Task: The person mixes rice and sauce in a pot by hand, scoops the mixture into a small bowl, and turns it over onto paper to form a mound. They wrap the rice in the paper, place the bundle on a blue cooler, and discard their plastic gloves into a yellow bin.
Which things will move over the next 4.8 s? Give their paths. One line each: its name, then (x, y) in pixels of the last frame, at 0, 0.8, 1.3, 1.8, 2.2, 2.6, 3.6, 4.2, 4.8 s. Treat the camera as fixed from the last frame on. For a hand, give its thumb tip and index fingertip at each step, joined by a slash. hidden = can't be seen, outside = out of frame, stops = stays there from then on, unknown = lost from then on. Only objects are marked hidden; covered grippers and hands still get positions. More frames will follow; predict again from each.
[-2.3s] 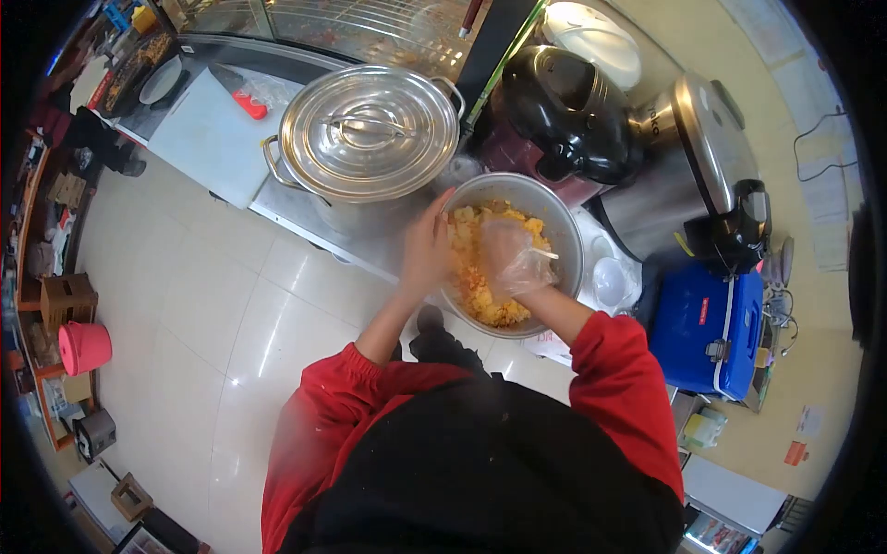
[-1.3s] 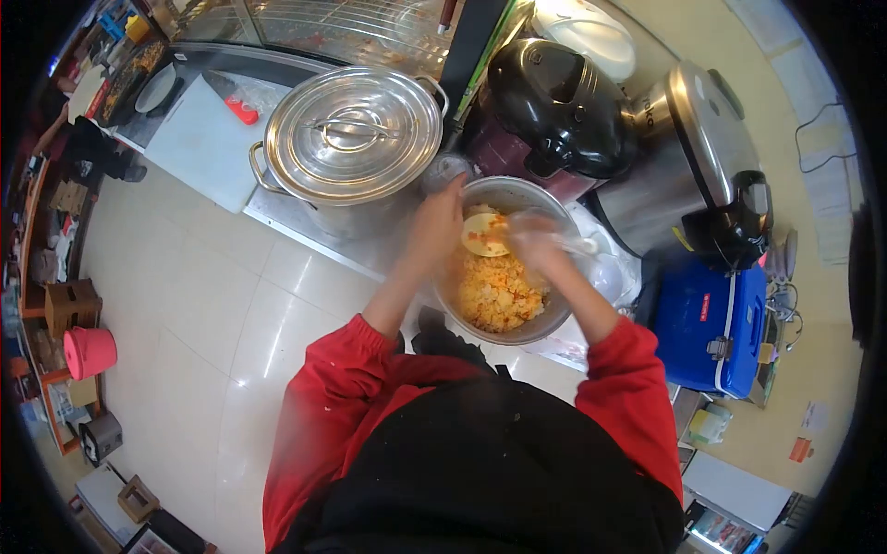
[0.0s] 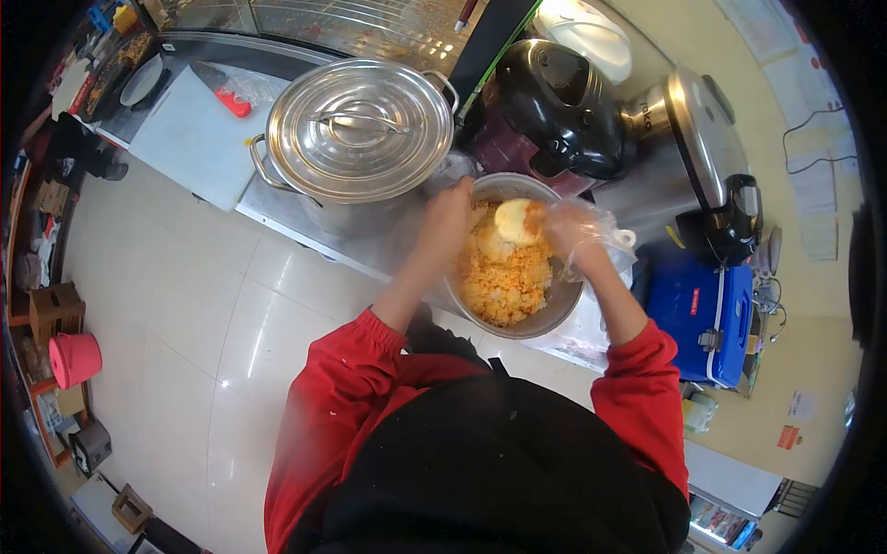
white plastic rice paddle: (552, 227) (514, 243) (516, 218) (515, 268) (524, 259) (529, 214) (515, 269) (512, 250) (507, 236)
left hand: (463, 198)/(468, 192) (464, 188)/(467, 186) (465, 189)/(467, 185) (465, 188)/(468, 185) (465, 188)/(467, 186) (465, 188)/(467, 186) (480, 176)/(485, 172) (501, 172)/(507, 170) (499, 172)/(503, 169)
right hand: (533, 228)/(540, 224) (505, 243)/(493, 223) (514, 221)/(513, 201) (502, 261)/(502, 248) (509, 256)/(513, 257) (525, 222)/(525, 206) (500, 268)/(494, 252) (492, 268)/(483, 249) (485, 231)/(496, 229)

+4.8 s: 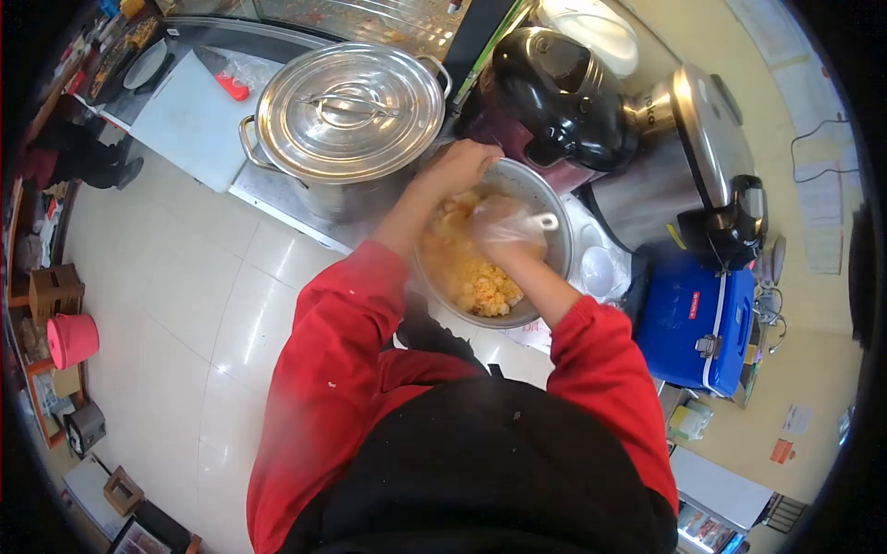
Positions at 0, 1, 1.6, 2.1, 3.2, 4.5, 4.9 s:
white plastic rice paddle: (499, 226) (540, 228) (518, 216) (484, 262) (533, 205) (513, 219) (478, 226)
right hand: (476, 220)/(488, 218) (531, 236)/(532, 225) (510, 205)/(512, 196) (468, 264)/(463, 245) (519, 204)/(524, 202) (498, 221)/(504, 215) (465, 227)/(465, 215)

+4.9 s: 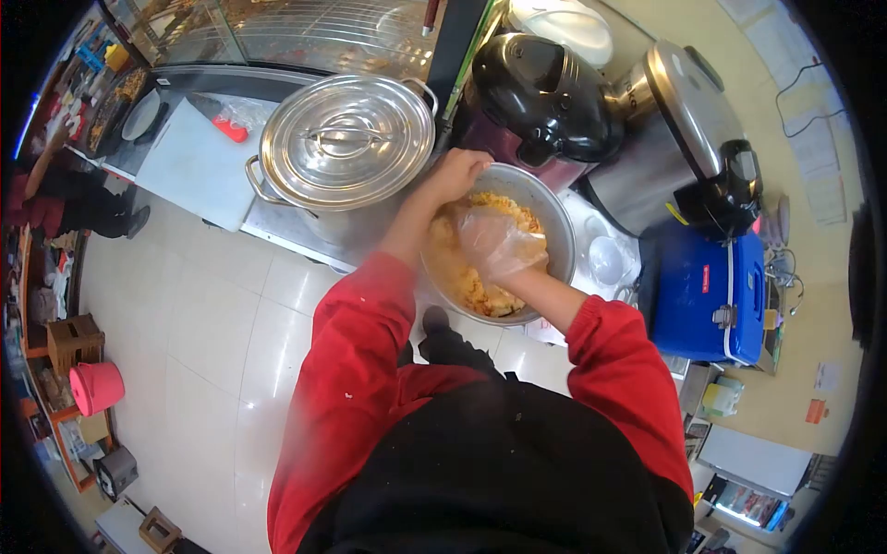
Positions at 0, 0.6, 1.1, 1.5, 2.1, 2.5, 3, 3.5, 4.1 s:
white plastic rice paddle: (482, 233) (497, 273) (516, 221) (505, 241) (508, 267) (497, 238) (509, 233) (528, 212) (543, 223)
left hand: (485, 164)/(489, 161) (487, 164)/(492, 161) (483, 164)/(487, 160) (480, 168)/(485, 165) (482, 167)/(486, 164) (479, 168)/(483, 165) (470, 173)/(474, 169) (452, 191)/(454, 184) (436, 258)/(431, 242)
right hand: (471, 235)/(469, 224) (484, 289)/(487, 278) (508, 219)/(512, 216) (494, 236)/(495, 235) (489, 283)/(489, 278) (489, 246)/(488, 238) (491, 234)/(495, 231) (527, 209)/(527, 195) (533, 222)/(534, 210)

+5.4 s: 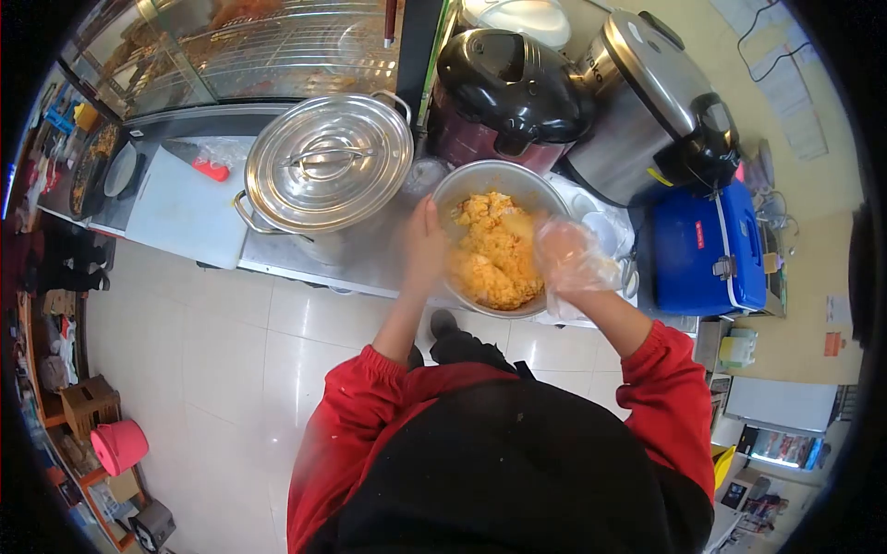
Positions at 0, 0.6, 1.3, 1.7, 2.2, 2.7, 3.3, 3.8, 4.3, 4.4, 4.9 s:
white plastic rice paddle: (543, 238) (509, 259) (524, 254) (491, 251) (538, 243) (503, 227) (508, 248) (507, 223) (543, 271) (530, 263) (525, 211)
left hand: (429, 203)/(435, 192) (427, 248)/(425, 233) (425, 202)/(431, 194) (427, 203)/(432, 196) (427, 202)/(431, 193) (426, 213)/(429, 200) (437, 207)/(444, 193) unknown
right hand: (537, 239)/(537, 229) (506, 268)/(506, 253) (518, 265)/(513, 247) (476, 261)/(476, 255) (530, 243)/(538, 242) (496, 231)/(498, 227) (499, 239)/(503, 232) (494, 212)/(500, 210) (534, 280)/(531, 268) (520, 267)/(521, 259) (518, 204)/(521, 199)

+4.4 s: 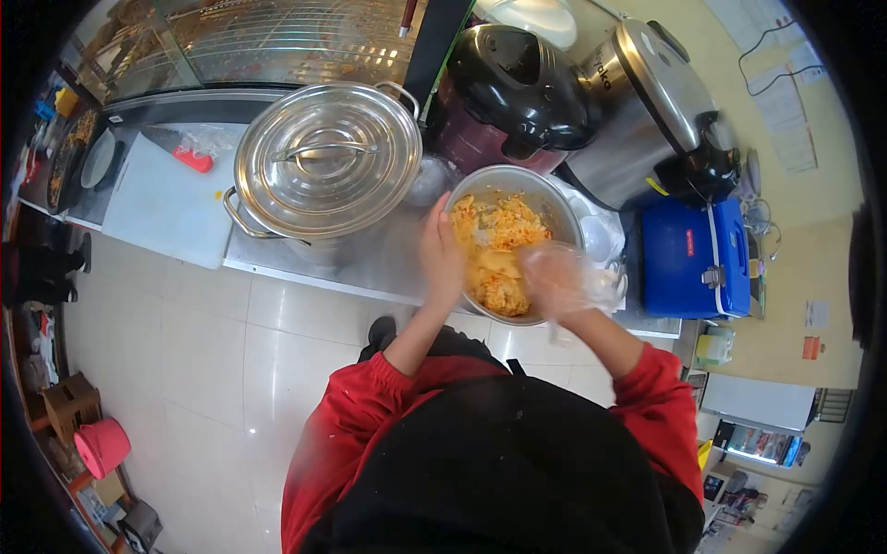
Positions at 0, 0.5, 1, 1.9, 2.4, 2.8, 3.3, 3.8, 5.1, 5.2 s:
white plastic rice paddle: (532, 269) (525, 214) (531, 256) (555, 216) (544, 268) (516, 249) (522, 252) (547, 231) (549, 230) (529, 225)
left hand: (443, 214)/(448, 196) (443, 215)/(447, 196) (443, 216)/(449, 199) (448, 242)/(445, 217) (441, 235)/(431, 211) (446, 195)/(452, 189) (448, 195)/(452, 189) (447, 197)/(451, 190) (450, 180)/(452, 177) (451, 180)/(453, 176)
right hand: (522, 273)/(523, 265) (518, 207)/(520, 202) (530, 259)/(528, 251) (549, 217)/(552, 209) (546, 260)/(547, 250) (506, 246)/(508, 242) (503, 253)/(510, 255) (534, 232)/(536, 229) (543, 233)/(541, 220) (523, 220)/(523, 209)

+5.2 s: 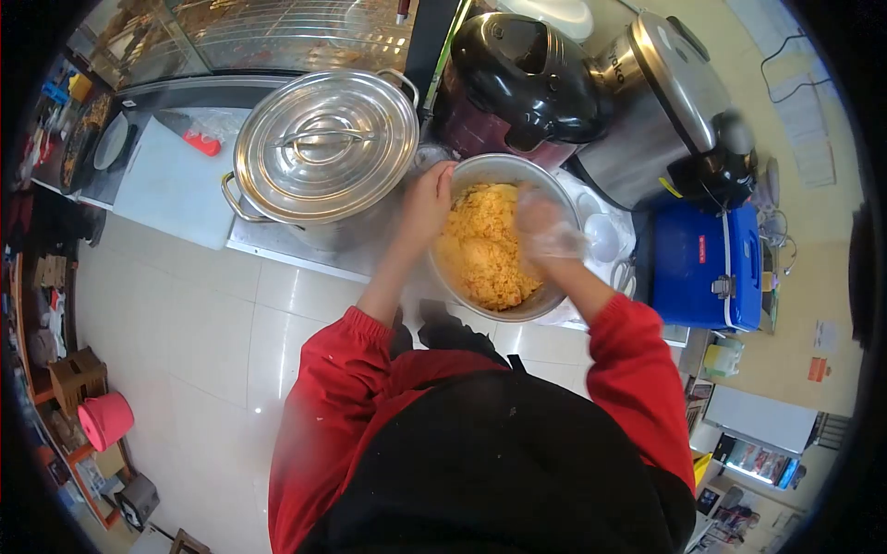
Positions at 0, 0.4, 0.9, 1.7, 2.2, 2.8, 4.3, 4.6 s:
white plastic rice paddle: (532, 219) (541, 243) (525, 261) (521, 251) (536, 208) (526, 271) (509, 273) (500, 226)
left hand: (450, 169)/(454, 165) (443, 175)/(447, 170) (437, 237)/(421, 211) (445, 197)/(453, 180) (445, 199)/(450, 180) (433, 189)/(440, 175) stops
right hand: (525, 213)/(527, 203) (542, 241)/(546, 228) (530, 264)/(530, 245) (512, 260)/(518, 256) (524, 208)/(525, 207) (523, 276)/(521, 262) (497, 282)/(502, 278) (481, 239)/(487, 233)

